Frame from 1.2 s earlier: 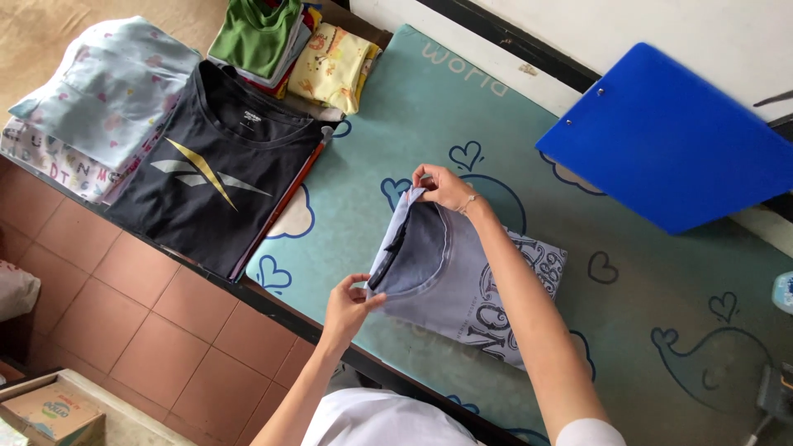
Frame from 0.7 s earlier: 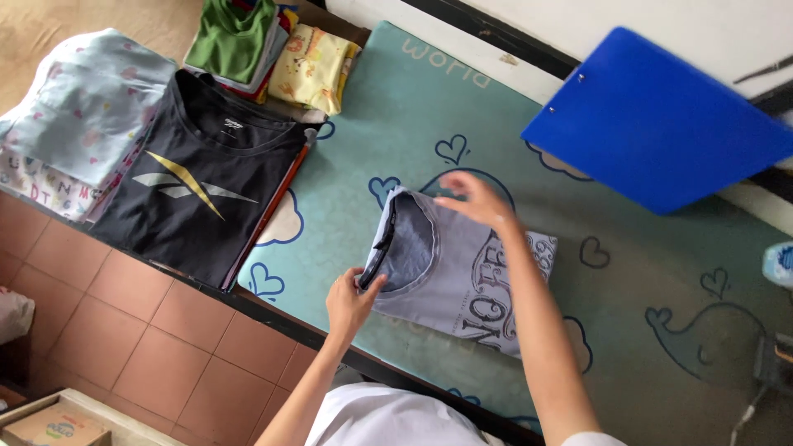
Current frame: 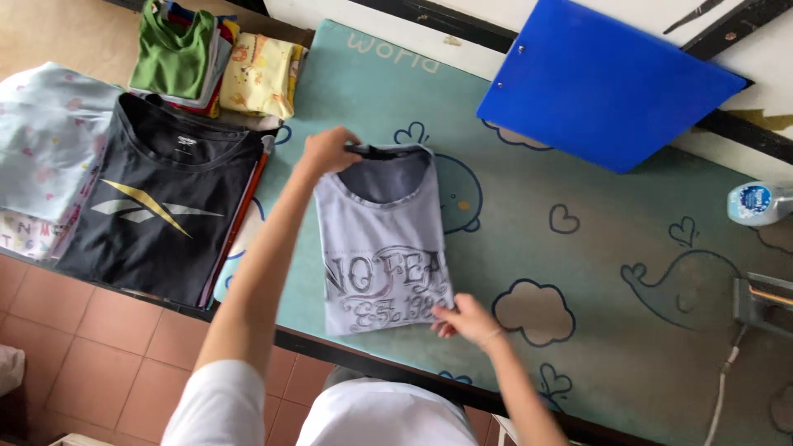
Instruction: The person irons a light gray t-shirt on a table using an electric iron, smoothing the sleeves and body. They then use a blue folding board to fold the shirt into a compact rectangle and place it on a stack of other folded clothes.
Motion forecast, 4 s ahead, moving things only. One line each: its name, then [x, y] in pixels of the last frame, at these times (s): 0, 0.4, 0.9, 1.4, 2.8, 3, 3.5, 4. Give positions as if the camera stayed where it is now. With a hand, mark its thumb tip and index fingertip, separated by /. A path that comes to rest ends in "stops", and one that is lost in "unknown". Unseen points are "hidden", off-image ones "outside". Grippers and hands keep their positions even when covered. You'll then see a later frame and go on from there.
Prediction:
light gray printed t-shirt: [384, 242] [388, 238] [389, 239] [266, 216] [223, 189] [221, 184] [215, 194] [198, 195]
left hand: [359, 158]/[358, 144] [395, 279]/[369, 249] [353, 308]/[351, 323] [163, 282]/[158, 287] [123, 276]/[122, 272] [120, 272]/[122, 269] [106, 279]/[114, 273] [141, 255]/[114, 224]
right hand: [431, 308]/[441, 312] [395, 207]/[397, 179] [387, 166]/[388, 150] [280, 142]/[277, 114] [137, 293]/[102, 287] [129, 296]/[98, 283] [128, 293]/[99, 281] [92, 209]/[77, 182]

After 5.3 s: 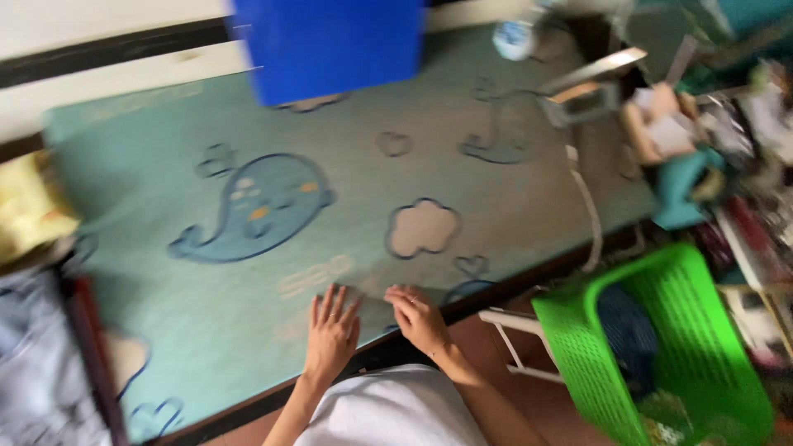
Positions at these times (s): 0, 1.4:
dark blue striped garment: [626, 337] [718, 316]
left hand: [356, 318]/[360, 298] [620, 338]/[615, 334]
right hand: [398, 303]/[386, 297] [625, 303]/[623, 289]

